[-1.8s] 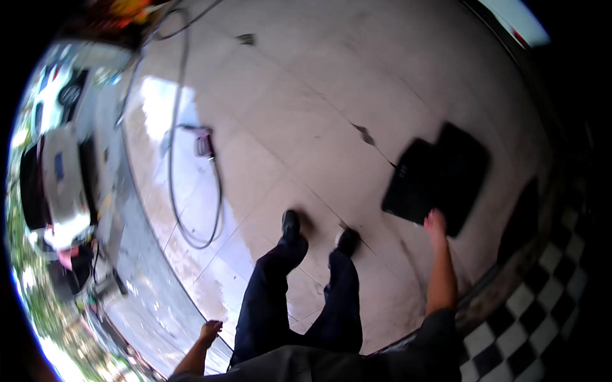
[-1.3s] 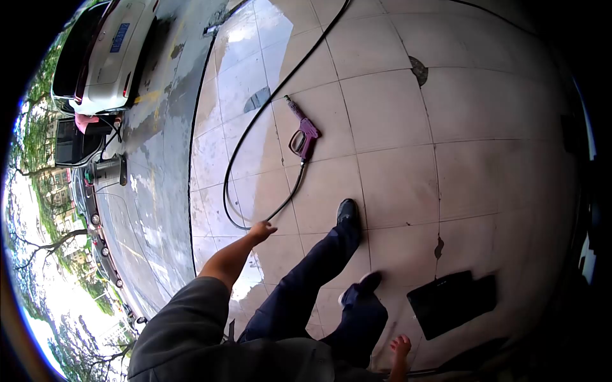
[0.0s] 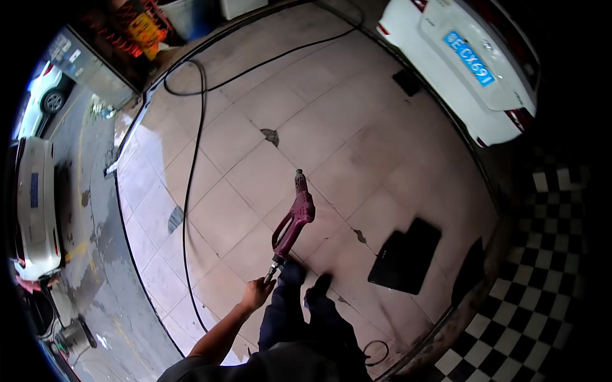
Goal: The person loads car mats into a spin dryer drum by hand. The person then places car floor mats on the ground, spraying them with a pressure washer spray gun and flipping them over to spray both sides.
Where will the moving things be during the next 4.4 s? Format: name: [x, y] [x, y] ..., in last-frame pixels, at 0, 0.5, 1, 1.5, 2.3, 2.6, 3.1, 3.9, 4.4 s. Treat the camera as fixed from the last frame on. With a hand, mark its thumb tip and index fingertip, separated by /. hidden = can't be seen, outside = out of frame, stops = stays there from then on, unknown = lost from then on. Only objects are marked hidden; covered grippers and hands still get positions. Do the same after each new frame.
maroon pressure washer spray gun: [298, 212] [422, 325] outside outside [417, 345] [413, 342] [403, 340] [402, 343] [407, 344]
long black pressure hose: [186, 205] [262, 350] outside [260, 364] [340, 333] [339, 318] [336, 306] [337, 310] [341, 313]
left hand: [274, 283]/[266, 287] [369, 380]/[358, 377] outside outside outside outside [354, 379]/outside [355, 379]/outside [360, 379]/outside
right hand: [420, 363]/[420, 362] [410, 356]/[408, 342] outside outside [414, 351]/[418, 346] [411, 350]/[416, 343] [402, 349]/[407, 341] [402, 351]/[406, 344] [402, 354]/[406, 348]

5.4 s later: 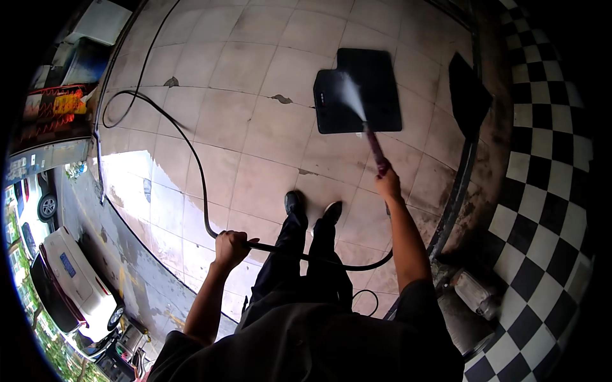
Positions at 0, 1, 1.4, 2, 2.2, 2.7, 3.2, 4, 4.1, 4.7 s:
maroon pressure washer spray gun: [379, 157] [367, 169] [417, 163] [420, 139] [396, 132] [385, 122] [373, 131] [385, 161] [369, 163] [389, 153]
long black pressure hose: [196, 156] [196, 149] [216, 131] [247, 106] [247, 103] [228, 104] [218, 113] [224, 128] [227, 129] [239, 123]
left hand: [256, 240]/[239, 247] [251, 228]/[234, 235] [272, 213]/[255, 219] [293, 194]/[276, 200] [294, 192]/[277, 198] [283, 197]/[265, 204] [275, 206]/[257, 214] [274, 215]/[257, 220] [273, 216]/[256, 220] [280, 206]/[262, 210]
right hand: [378, 176]/[384, 158] [368, 183]/[374, 173] [409, 171]/[415, 167] [412, 147]/[418, 142] [396, 143]/[400, 134] [384, 135]/[387, 125] [375, 142]/[378, 131] [382, 174]/[388, 168] [371, 178]/[377, 170] [389, 168]/[394, 162]

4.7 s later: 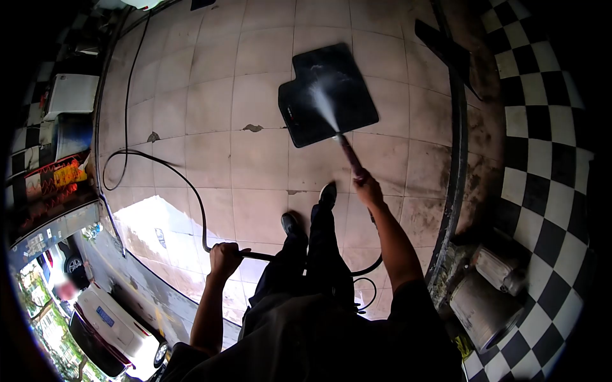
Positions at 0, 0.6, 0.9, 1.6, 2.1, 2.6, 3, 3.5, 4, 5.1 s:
maroon pressure washer spray gun: [354, 163] [341, 132] [329, 125] [324, 85] [335, 94] [351, 120] [357, 134] [380, 159] [394, 171] [348, 150]
long black pressure hose: [193, 188] [188, 166] [188, 162] [189, 152] [194, 152] [204, 155] [212, 157] [224, 160] [229, 164] [216, 158]
left hand: [249, 250]/[234, 257] [248, 231]/[234, 239] [240, 219]/[226, 226] [231, 200]/[217, 207] [236, 204]/[221, 211] [242, 211]/[228, 217] [248, 215]/[234, 220] [267, 223]/[253, 227] [279, 232]/[264, 238] [271, 230]/[257, 236]
right hand: [357, 179]/[363, 171] [346, 146]/[350, 136] [334, 139]/[339, 126] [325, 97]/[333, 94] [338, 108]/[346, 101] [351, 134]/[358, 125] [358, 150]/[365, 140] [376, 174]/[383, 168] [387, 186]/[392, 184] [351, 163]/[355, 150]

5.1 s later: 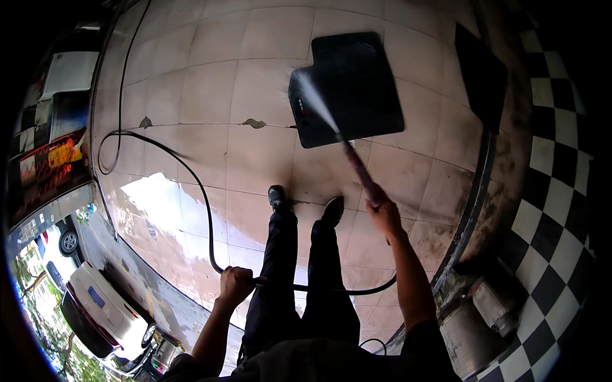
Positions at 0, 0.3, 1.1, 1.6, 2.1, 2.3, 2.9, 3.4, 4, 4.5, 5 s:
maroon pressure washer spray gun: [369, 183] [369, 169] [406, 140] [394, 191] [350, 214] [396, 212] [419, 170] [368, 151] [314, 110] [418, 181] [414, 193]
long black pressure hose: [198, 181] [198, 181] [196, 180] [199, 182] [197, 184] [198, 183] [198, 174] [195, 177] [175, 158] stops
left hand: [262, 277]/[245, 283] [255, 268]/[238, 273] [245, 262]/[230, 267] [257, 277]/[242, 279] [258, 281]/[243, 285] [253, 281]/[243, 283] [248, 269]/[238, 270] [230, 261]/[214, 268] [221, 236]/[218, 238] [299, 145]/[295, 151] [305, 108]/[304, 111]
right hand: [370, 202]/[378, 184] [369, 191]/[377, 174] [397, 159]/[405, 153] [387, 213]/[395, 206] [356, 236]/[364, 220] [389, 229]/[398, 218] [407, 189]/[414, 183] [363, 175]/[373, 159] [321, 130]/[329, 127] [407, 194]/[403, 201] [406, 202]/[404, 208]

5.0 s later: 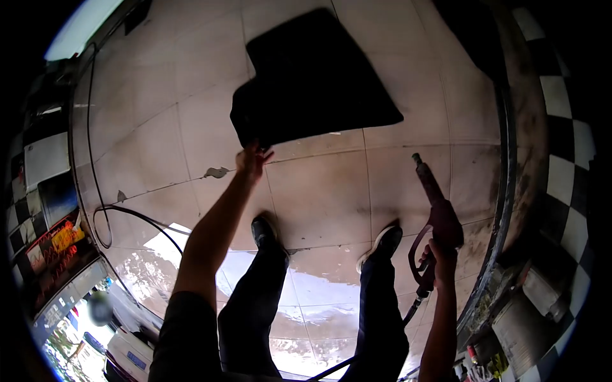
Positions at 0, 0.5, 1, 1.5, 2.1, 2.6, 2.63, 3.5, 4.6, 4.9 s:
black car floor mat: [311, 81] [127, 128] [174, 77] [208, 80] stops
maroon pressure washer spray gun: [442, 222] [327, 184] [308, 137] [191, 143] [247, 86] [253, 53] [259, 48] [116, 128] [186, 124] [282, 120]
right hand: [432, 241]/[430, 248] [329, 221]/[332, 197] [301, 180]/[319, 179] [194, 173]/[209, 170] [243, 125]/[258, 136] [243, 86]/[258, 78] [251, 79]/[265, 71] [117, 146]/[118, 122] [183, 145]/[197, 128] [270, 143]/[275, 159]

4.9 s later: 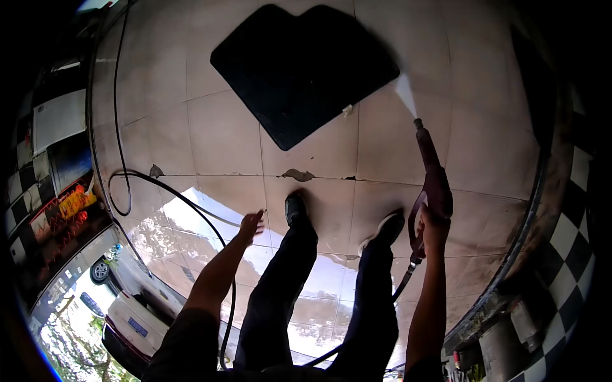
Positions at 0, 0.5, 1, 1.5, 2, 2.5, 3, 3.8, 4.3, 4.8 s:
black car floor mat: [301, 70] [303, 82] [310, 67] [314, 68] [311, 62] [267, 111] [130, 183] [172, 64] stops
maroon pressure washer spray gun: [435, 189] [387, 205] [395, 224] [385, 218] [410, 203] [417, 168] [113, 163] [481, 172] [442, 188] [345, 166]
long black pressure hose: [208, 222] [208, 222] [208, 222] [208, 222] [208, 222] [208, 222] [208, 222] [208, 222] [191, 214] [182, 206]
left hand: [262, 210]/[260, 220] [275, 136]/[276, 143] [335, 129]/[333, 134] [347, 126]/[346, 131] [333, 112]/[333, 117] [198, 151]/[199, 152] [42, 201]/[43, 206] [268, 270]/[265, 264] [241, 362]/[239, 353] [218, 357]/[216, 345]
right hand: [421, 206]/[421, 221] [381, 221]/[384, 221] [386, 243]/[387, 249] [379, 240]/[383, 237] [400, 223]/[404, 232] [410, 206]/[416, 198] [135, 206]/[117, 150] [463, 228]/[471, 226] [430, 222]/[437, 226] [351, 220]/[352, 202]

